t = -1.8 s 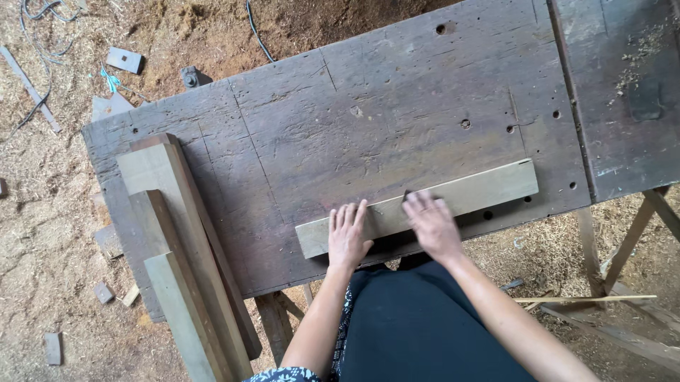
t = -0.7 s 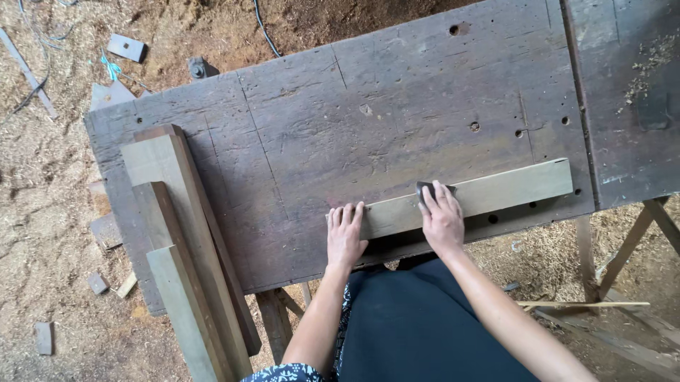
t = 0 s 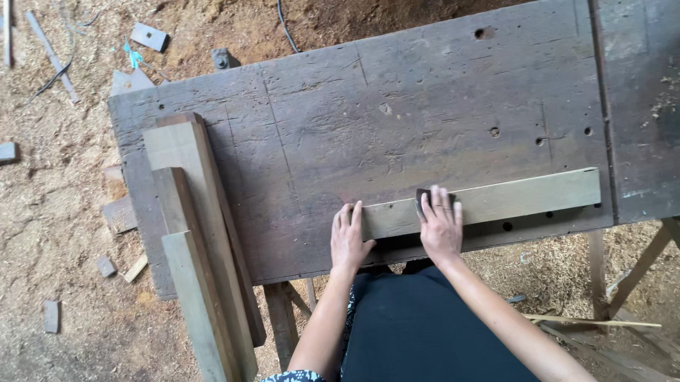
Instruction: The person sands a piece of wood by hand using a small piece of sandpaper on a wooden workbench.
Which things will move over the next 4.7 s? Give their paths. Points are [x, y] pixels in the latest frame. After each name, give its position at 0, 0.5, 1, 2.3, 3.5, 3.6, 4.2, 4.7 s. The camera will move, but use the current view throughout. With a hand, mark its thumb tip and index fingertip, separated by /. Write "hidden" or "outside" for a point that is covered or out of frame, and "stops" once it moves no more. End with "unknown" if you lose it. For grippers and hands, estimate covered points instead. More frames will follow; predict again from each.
light wooden plank: [467, 206] [472, 207] [468, 206] [487, 198] [481, 198] [483, 196] [477, 200] [479, 201]
small dark sandpaper piece: [433, 203] [394, 219] [420, 205] [403, 208] [424, 198] [439, 192] [421, 203] [435, 207]
left hand: [371, 243]/[356, 201] [364, 240]/[366, 202] [368, 241]/[367, 202] [382, 233]/[376, 202] [383, 231]/[366, 198] [384, 227]/[365, 196] [378, 237]/[368, 202] [376, 236]/[371, 201]
right hand: [420, 215]/[419, 193] [400, 229]/[387, 209] [420, 222]/[410, 205] [396, 221]/[394, 208] [421, 202]/[420, 195] [425, 203]/[420, 196] [419, 217]/[413, 208] [428, 228]/[415, 210]

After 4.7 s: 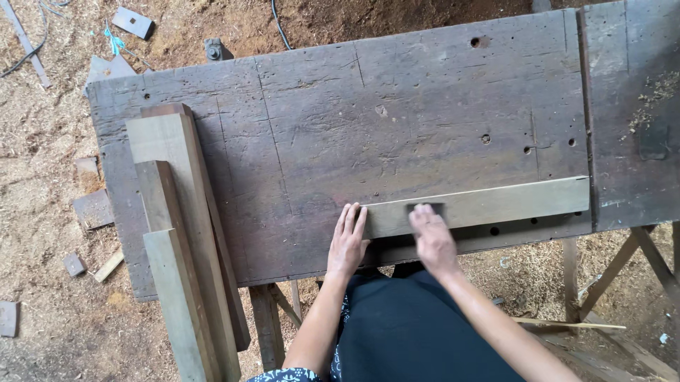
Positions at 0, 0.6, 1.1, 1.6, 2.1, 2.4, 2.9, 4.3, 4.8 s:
small dark sandpaper piece: [425, 214] [443, 211] [398, 235] [422, 206] [395, 226] [418, 205] [383, 212] [385, 225] [405, 205]
left hand: [366, 242]/[363, 207] [366, 245]/[363, 209] [365, 243]/[364, 208] [367, 246]/[365, 210] [367, 244]/[366, 209] [368, 246]/[360, 207] [367, 245]/[348, 201] [361, 245]/[349, 203] [361, 243]/[353, 205]
right hand: [418, 235]/[406, 217] [438, 228]/[431, 214] [410, 245]/[394, 230] [428, 229]/[413, 212] [405, 240]/[392, 227] [414, 224]/[406, 205] [382, 230]/[371, 211] [395, 239]/[375, 225] [404, 228]/[391, 207]

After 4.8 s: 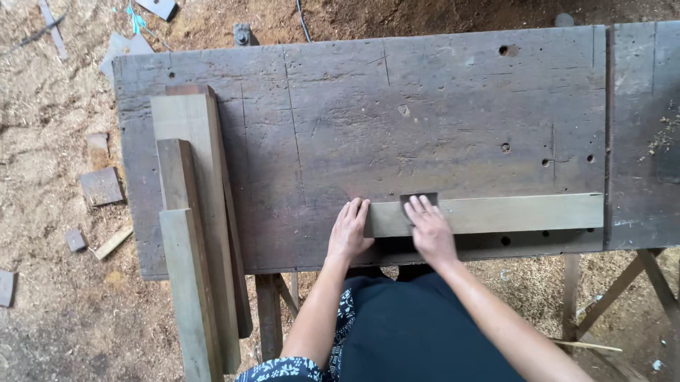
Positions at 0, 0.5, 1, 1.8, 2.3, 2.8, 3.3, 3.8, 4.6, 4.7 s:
light wooden plank: [476, 215] [490, 215] [492, 211] [490, 206] [488, 207] [494, 207] [497, 203] [490, 207] [489, 206] [495, 208]
small dark sandpaper piece: [419, 205] [397, 221] [398, 221] [379, 221] [388, 221] [400, 214] [422, 209] [424, 214] [415, 209] [418, 211]
left hand: [371, 239]/[366, 200] [382, 245]/[370, 215] [379, 239]/[372, 215] [365, 229]/[367, 209] [363, 232]/[365, 214] [363, 231]/[370, 212] stops
right hand: [415, 227]/[404, 205] [391, 234]/[392, 224] [395, 229]/[396, 222] [378, 241]/[368, 216] [389, 239]/[378, 216] [392, 233]/[387, 209] [409, 230]/[409, 207] [413, 231]/[413, 223] [406, 230]/[410, 223] [405, 230]/[411, 222]

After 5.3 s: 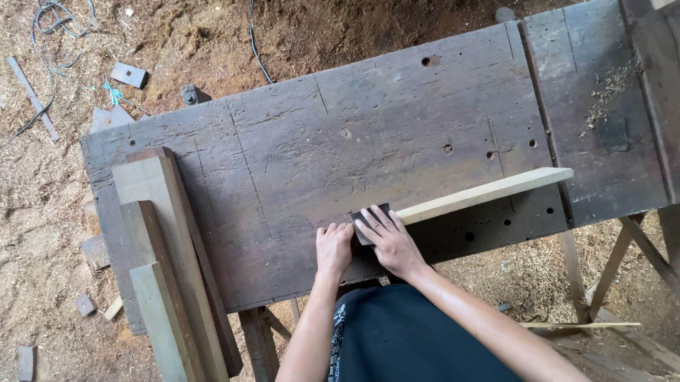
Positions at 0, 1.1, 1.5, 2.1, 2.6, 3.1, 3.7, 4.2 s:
light wooden plank: [448, 204] [406, 219] [406, 218] [411, 220] [411, 217] [398, 220] [403, 213] [402, 213]
small dark sandpaper piece: [372, 222] [417, 216] [424, 210] [390, 226] [403, 220] [405, 210] [422, 198] [403, 208]
left hand: [348, 237]/[351, 233] [331, 247]/[338, 230] [360, 239]/[366, 224] [363, 234]/[365, 227] [363, 237]/[368, 224] [355, 235]/[353, 227] [356, 232]/[353, 223] [359, 230]/[353, 224]
right hand: [379, 244]/[361, 220] [414, 237]/[404, 214] [417, 224]/[412, 202] [398, 244]/[384, 219] [402, 237]/[392, 215] [409, 222]/[401, 204] [411, 211]/[407, 197] [403, 226]/[396, 211]

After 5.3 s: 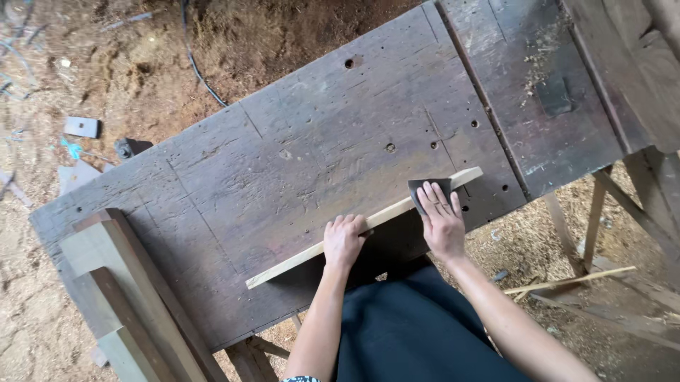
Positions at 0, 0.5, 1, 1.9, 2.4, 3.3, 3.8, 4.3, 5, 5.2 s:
light wooden plank: [367, 226] [365, 220] [362, 217] [357, 228] [364, 230] [348, 224] [348, 232] [349, 237] [346, 241] [343, 244]
small dark sandpaper piece: [430, 194] [390, 213] [397, 207] [450, 180] [445, 194] [403, 192] [412, 188] [392, 202] [408, 204] [383, 219]
left hand: [370, 234]/[361, 227] [362, 231]/[360, 219] [367, 226]/[355, 217] [364, 236]/[357, 229] [359, 240]/[359, 226] [355, 239]/[350, 202] [356, 250]/[347, 210] [353, 256]/[348, 214] [350, 259]/[349, 218] [347, 260]/[345, 220]
right hand: [418, 207]/[413, 192] [401, 223]/[390, 205] [409, 218]/[395, 199] [439, 192]/[435, 188] [431, 212]/[425, 195] [398, 208]/[391, 191] [401, 204]/[394, 189] [393, 217]/[383, 202] [402, 220]/[395, 205] [390, 230]/[379, 217]

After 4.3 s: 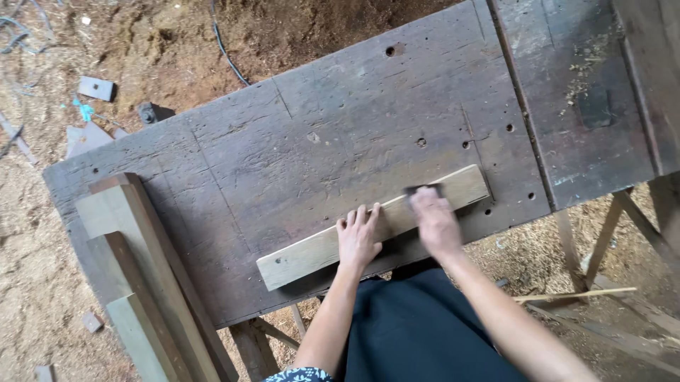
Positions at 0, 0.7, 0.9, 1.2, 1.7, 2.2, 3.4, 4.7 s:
small dark sandpaper piece: [423, 196] [438, 200] [411, 213] [414, 219] [459, 198] [431, 209] [420, 209] [437, 194]
left hand: [375, 246]/[376, 204] [372, 250]/[376, 209] [369, 250]/[372, 210] [374, 246]/[390, 214] stops
right hand: [422, 212]/[414, 196] [430, 216]/[424, 200] [417, 225]/[407, 211] [423, 231]/[410, 217] [452, 209]/[447, 198] [425, 218]/[421, 208] [426, 223]/[417, 212] [440, 210]/[435, 195]

